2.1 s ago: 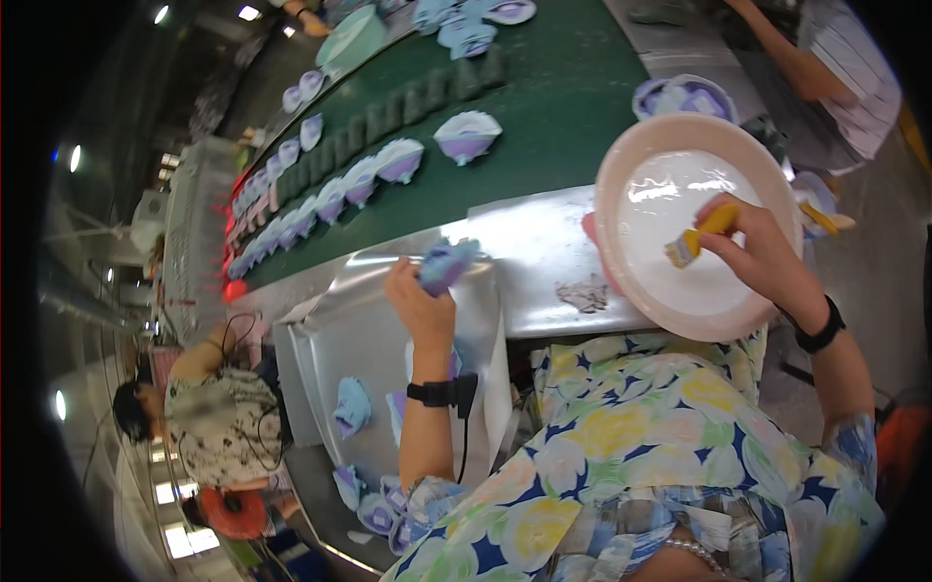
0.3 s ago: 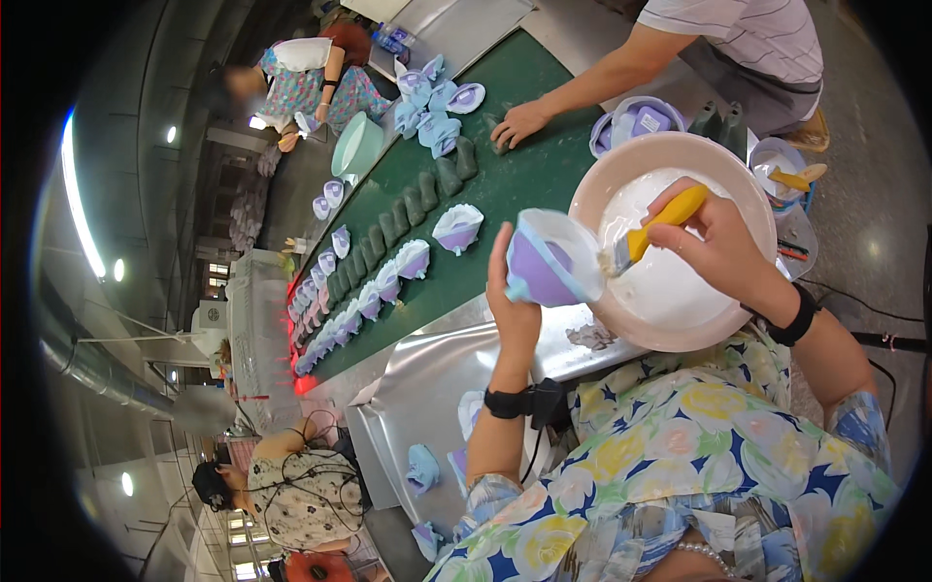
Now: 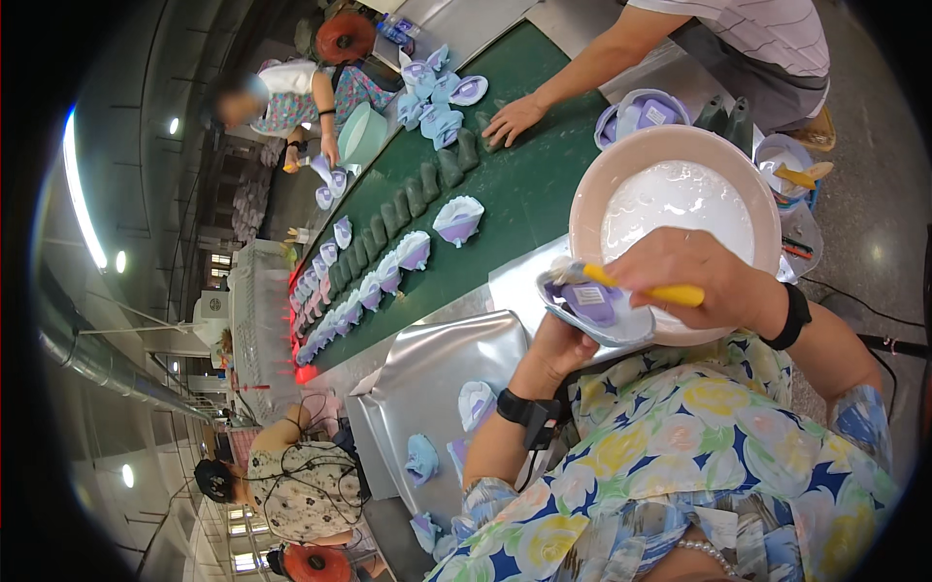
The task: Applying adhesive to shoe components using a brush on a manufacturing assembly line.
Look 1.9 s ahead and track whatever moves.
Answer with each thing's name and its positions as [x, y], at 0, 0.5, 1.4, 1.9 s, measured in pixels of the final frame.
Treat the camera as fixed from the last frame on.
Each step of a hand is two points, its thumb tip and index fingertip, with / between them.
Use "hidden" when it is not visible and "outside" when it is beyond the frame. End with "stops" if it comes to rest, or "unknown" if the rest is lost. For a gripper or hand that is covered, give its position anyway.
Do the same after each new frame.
yellow-handled glue brush: [629, 284] [624, 272] [654, 246] [673, 185]
purple and blue shoe upper: [594, 306] [597, 289] [588, 282] [529, 235]
left hand: [571, 279]/[602, 283] [587, 282]/[612, 282] [559, 265]/[565, 243] [521, 254]/[520, 241]
right hand: [645, 291]/[633, 279] [651, 283]/[628, 274] [661, 261]/[647, 246] [679, 184]/[679, 170]

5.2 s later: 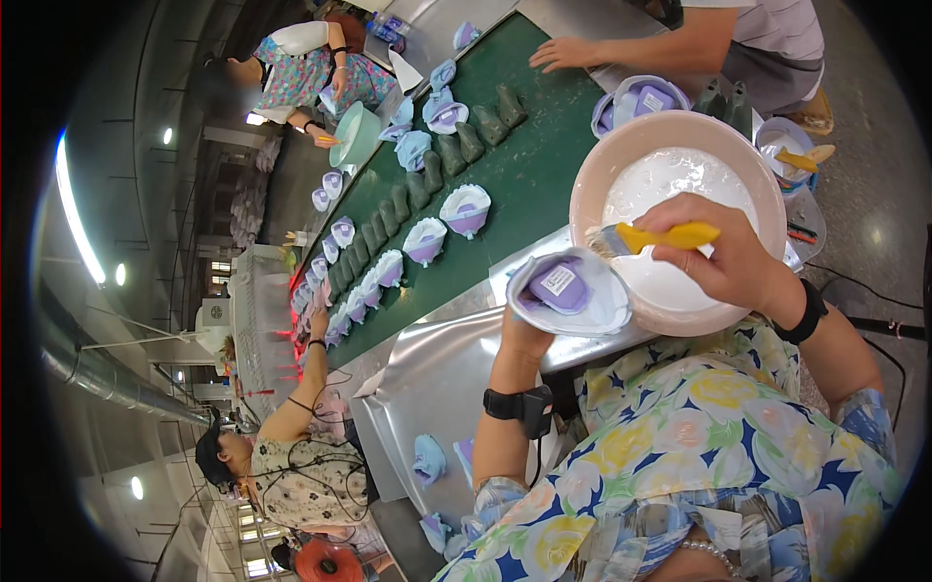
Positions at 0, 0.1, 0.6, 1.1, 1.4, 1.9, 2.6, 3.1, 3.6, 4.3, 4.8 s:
yellow-handled glue brush: [651, 237] [646, 261] [643, 262] [652, 212] [651, 192] [710, 192] [712, 198] [697, 206] [708, 222] [716, 199] [696, 194]
purple and blue shoe upper: [568, 292] [581, 300] [604, 288] [610, 283] [589, 267] [519, 217] [453, 206] stops
purple and blue shoe upper: [428, 460] [428, 460] [428, 460] [428, 460] [428, 460] [428, 460] [428, 460] [449, 398] [488, 348] [430, 432] [430, 509]
left hand: [545, 276]/[558, 257] [559, 266]/[585, 259] [585, 276]/[609, 273] [576, 264]/[584, 240] [576, 263]/[564, 231] [509, 230]/[507, 221] [420, 431]/[398, 445] [467, 410]/[461, 418] [480, 365]/[496, 377] [427, 464]/[438, 445] [486, 563]/[489, 562]
right hand: [660, 256]/[654, 232] [658, 276]/[647, 258] [664, 279]/[643, 267] [661, 234]/[650, 217] [659, 213]/[651, 194] [716, 186]/[714, 174] [722, 174]/[717, 171] [705, 186]/[696, 177] [719, 205]/[711, 193] [732, 190]/[722, 184] [702, 170]/[693, 167]

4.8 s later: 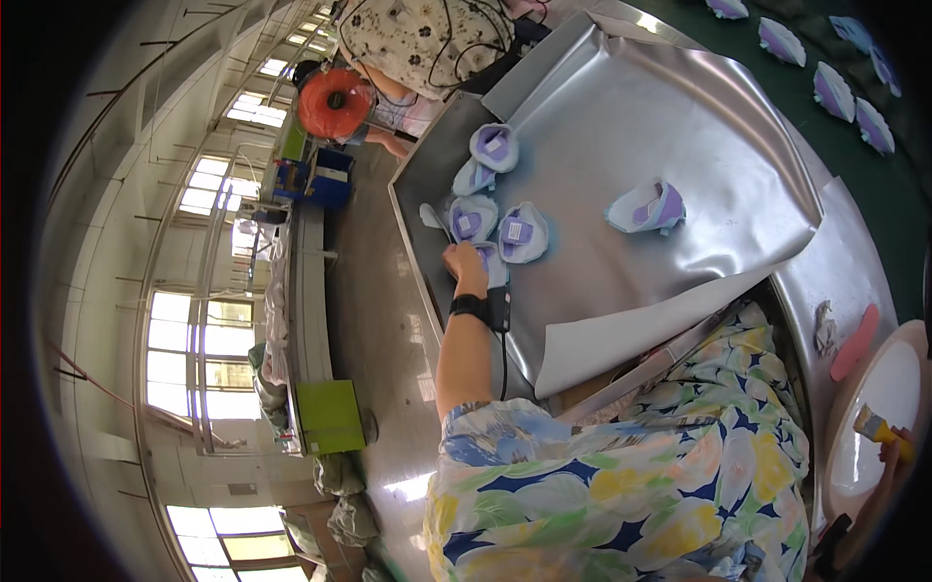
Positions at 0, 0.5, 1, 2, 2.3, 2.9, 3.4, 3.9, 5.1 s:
yellow-handled glue brush: [883, 431] [887, 432] [887, 431] [868, 493] [880, 472] [883, 430] hidden hidden [878, 446]
purple and blue shoe upper: [523, 233] [526, 221] [599, 187] [809, 189] [805, 202] [827, 227] [914, 242] hidden [880, 413]
left hand: [466, 238]/[467, 239] [530, 235]/[535, 247] [611, 201]/[602, 208] [759, 179]/[768, 169] [807, 180]/[791, 159] [811, 208]/[826, 191] [884, 203]/[895, 188] unknown
right hand: [895, 444]/[898, 432] [904, 443]/[905, 430] [903, 441]/[904, 429] [870, 502]/[876, 495] [877, 484]/[886, 477] [873, 432]/[884, 423] unknown

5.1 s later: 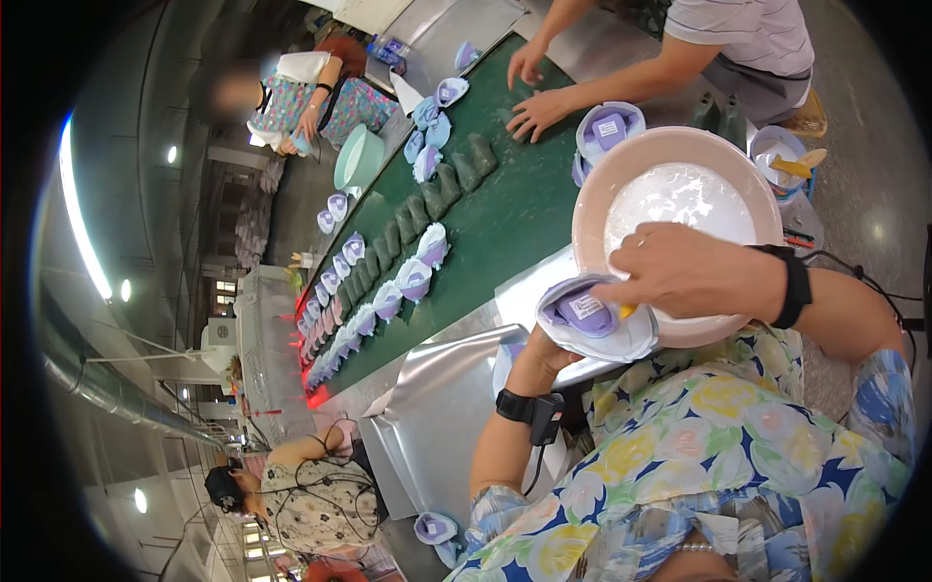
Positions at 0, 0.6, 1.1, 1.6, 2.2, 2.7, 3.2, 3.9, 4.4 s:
yellow-handled glue brush: [626, 307] [620, 254] [615, 240] [612, 202] [694, 219] [650, 251] [695, 242] [654, 284] [703, 211]
purple and blue shoe upper: [508, 362] [508, 362] [508, 362] [508, 362] [508, 362] [530, 360] [551, 341] [543, 330] [522, 303]
purple and blue shoe upper: [596, 317] [600, 295] [586, 291] [558, 272] [452, 241] stops
left hand: [582, 283]/[607, 277] [586, 283]/[611, 286] [553, 277]/[569, 263] [540, 269]/[532, 246] [472, 266]/[449, 263] [550, 369]/[542, 350] [557, 330]/[528, 325] [549, 334]/[527, 316] [511, 302]/[506, 287]
right hand: [643, 296]/[622, 293] [634, 269]/[621, 257] [631, 257]/[613, 243] [617, 215]/[614, 198] [705, 211]/[701, 200] [650, 247]/[650, 243] [701, 236]/[696, 227] [660, 290]/[655, 279] [706, 227]/[701, 212]

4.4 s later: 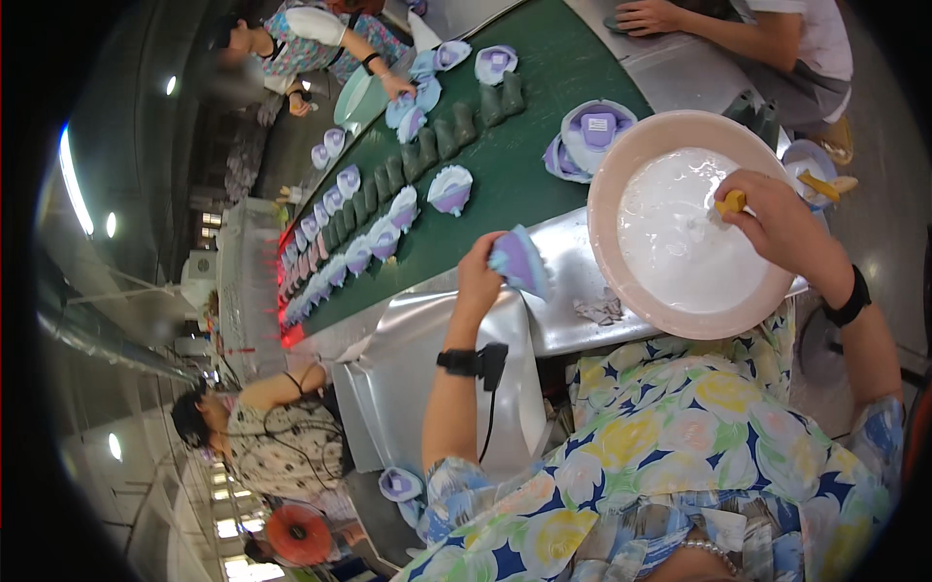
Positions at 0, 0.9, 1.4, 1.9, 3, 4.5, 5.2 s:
yellow-handled glue brush: [728, 205] [686, 193] [698, 196] [686, 213] [709, 174] [772, 242] [773, 245]
purple and blue shoe upper: [520, 262] [605, 208] [598, 237] [644, 260] [574, 196] [483, 155] [483, 155]
stack of purple and blue shoe uppers: [590, 140] [590, 140] [590, 140] [590, 140] [590, 140] [573, 248] [579, 253]
left hand: [507, 260]/[504, 243] [574, 225]/[547, 189] [558, 231]/[556, 205] [606, 234]/[635, 234] [547, 216]/[528, 191] [550, 262]/[510, 244] [563, 269]/[545, 262]
right hand: [728, 221]/[726, 205] [686, 190]/[697, 183] [709, 201]/[708, 179] [697, 238]/[689, 217] [711, 183]/[716, 173] [784, 242]/[781, 226] [785, 244]/[783, 228]

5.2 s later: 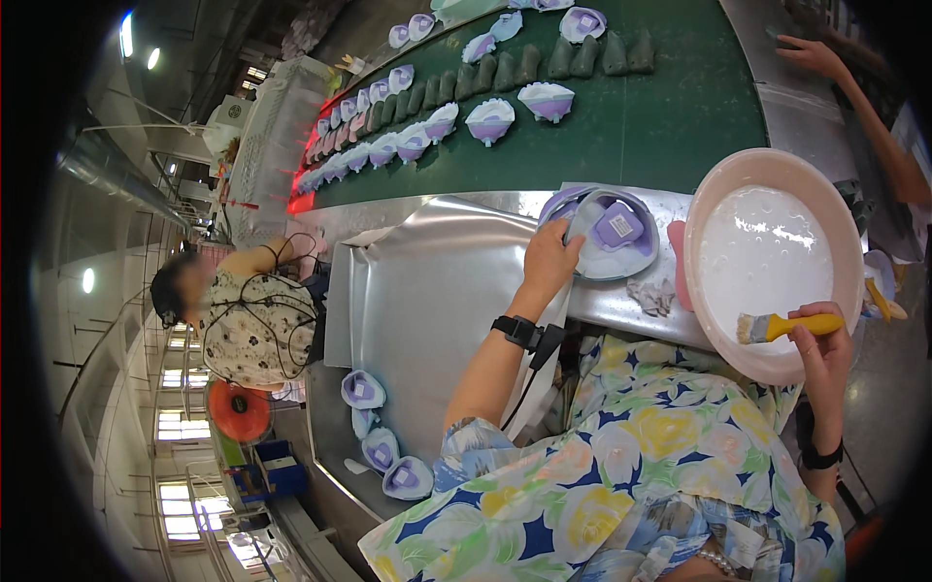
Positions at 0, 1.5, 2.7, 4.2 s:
yellow-handled glue brush: [788, 326] [773, 323] [818, 350] [771, 349]
stack of purple and blue shoe uppers: [601, 233] [552, 226] [835, 158] [861, 260]
left hand: [579, 239]/[565, 226] [545, 252]/[545, 238] [835, 180]/[837, 169] [857, 249]/[841, 228]
right hand: [799, 331]/[804, 315] [773, 331]/[781, 317] [817, 359]/[821, 344] [771, 357]/[778, 344]

